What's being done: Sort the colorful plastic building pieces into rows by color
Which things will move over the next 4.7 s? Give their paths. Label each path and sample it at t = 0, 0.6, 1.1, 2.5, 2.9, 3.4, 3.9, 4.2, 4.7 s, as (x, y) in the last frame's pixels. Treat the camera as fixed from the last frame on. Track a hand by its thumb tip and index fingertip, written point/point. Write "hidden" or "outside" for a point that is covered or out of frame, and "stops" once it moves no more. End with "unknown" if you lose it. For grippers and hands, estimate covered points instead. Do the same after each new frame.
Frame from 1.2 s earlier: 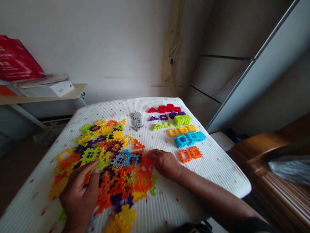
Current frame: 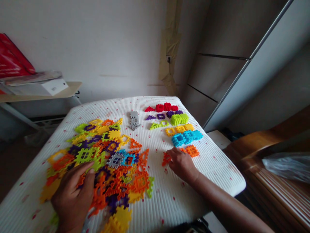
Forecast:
orange triangle piece: (143, 159) (143, 159) (143, 159) (164, 144) (167, 158) (167, 158) (167, 158) (167, 158) (165, 159)
right hand: (174, 160)/(170, 158) (172, 162)/(168, 159) (161, 160)/(154, 160) (170, 147)/(164, 141) (175, 160)/(167, 156) (174, 160)/(167, 155) (174, 160)/(168, 155) (174, 160)/(167, 155) (167, 161)/(161, 157)

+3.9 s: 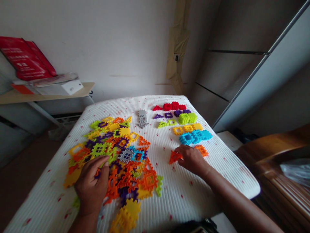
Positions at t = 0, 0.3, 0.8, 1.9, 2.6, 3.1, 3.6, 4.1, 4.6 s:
orange triangle piece: (147, 167) (147, 167) (147, 167) (159, 161) (175, 156) (175, 156) (175, 156) (171, 154) (155, 158)
left hand: (107, 164)/(109, 158) (107, 164)/(109, 159) (106, 164)/(110, 159) (105, 164)/(108, 159) (107, 164)/(109, 159) (107, 164)/(110, 158) (107, 164)/(110, 159) (107, 164)/(110, 159) (153, 164)/(156, 163)
right hand: (182, 159)/(175, 154) (182, 159)/(175, 153) (175, 159)/(169, 155) (167, 158)/(159, 155) (182, 155)/(175, 151) (183, 155)/(175, 151) (184, 156)/(175, 152) (182, 153)/(174, 151) (160, 159)/(151, 150)

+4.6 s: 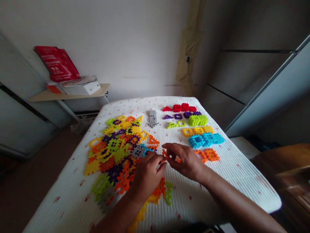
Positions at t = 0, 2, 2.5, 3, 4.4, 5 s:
orange triangle piece: (166, 156) (183, 157) (181, 159) (181, 159) (181, 159) hidden
orange triangle piece: (153, 141) (153, 141) (153, 141) (152, 141) (164, 144) (184, 155)
left hand: (163, 162)/(166, 161) (127, 151)/(126, 150) (131, 151)/(132, 149) (132, 151)/(135, 149) stops
right hand: (170, 158)/(163, 149) (193, 158)/(184, 156) (191, 157)/(183, 154) (157, 140)/(151, 143) (170, 143)/(166, 142) (190, 156)/(184, 154)

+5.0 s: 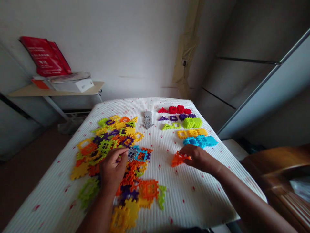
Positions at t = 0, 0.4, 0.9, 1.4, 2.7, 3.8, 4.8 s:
orange triangle piece: hidden hidden (138, 166) (132, 153) (153, 164) (178, 159) (177, 160)
left hand: (126, 153)/(127, 151) (126, 153)/(128, 151) (138, 168)/(137, 166) (130, 153)/(132, 152) (149, 160)/(149, 148) (124, 153)/(124, 149) (151, 152)/(150, 152)
right hand: (184, 158)/(179, 157) (185, 161)/(178, 159) (169, 161)/(166, 163) (164, 160)/(160, 161) (165, 163)/(159, 162) (187, 160)/(184, 160) (187, 160)/(184, 159)

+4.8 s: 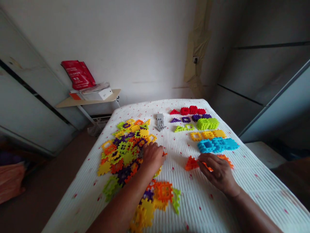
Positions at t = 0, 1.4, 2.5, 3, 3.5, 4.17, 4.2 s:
orange triangle piece: (164, 154) (167, 149) (192, 162) stops
left hand: (164, 154)/(163, 154) (161, 156)/(160, 155) (189, 166)/(188, 167) (188, 167)/(188, 165) (189, 167)/(187, 161) (117, 156)/(118, 155) (116, 156)/(117, 155)
right hand: (201, 163)/(199, 162) (211, 159)/(209, 159) (217, 153)/(215, 154) (216, 154)/(214, 154) (216, 154)/(214, 153) (175, 162)/(171, 164) (171, 162)/(168, 164)

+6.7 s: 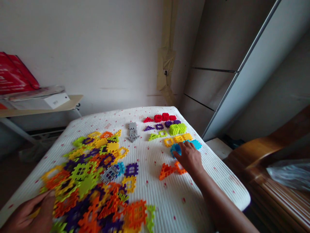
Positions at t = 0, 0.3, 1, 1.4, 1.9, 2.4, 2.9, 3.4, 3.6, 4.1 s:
blue square window piece: (119, 170) (119, 170) (122, 170) (121, 163) (132, 162) (141, 168) (160, 153) (194, 143) stops
right hand: (176, 151)/(179, 147) (175, 151)/(178, 147) (153, 172)/(149, 170) (151, 180)/(147, 178) (149, 176)/(147, 165) (146, 180)/(144, 161) (166, 161)/(165, 145) (193, 147)/(190, 137) stops

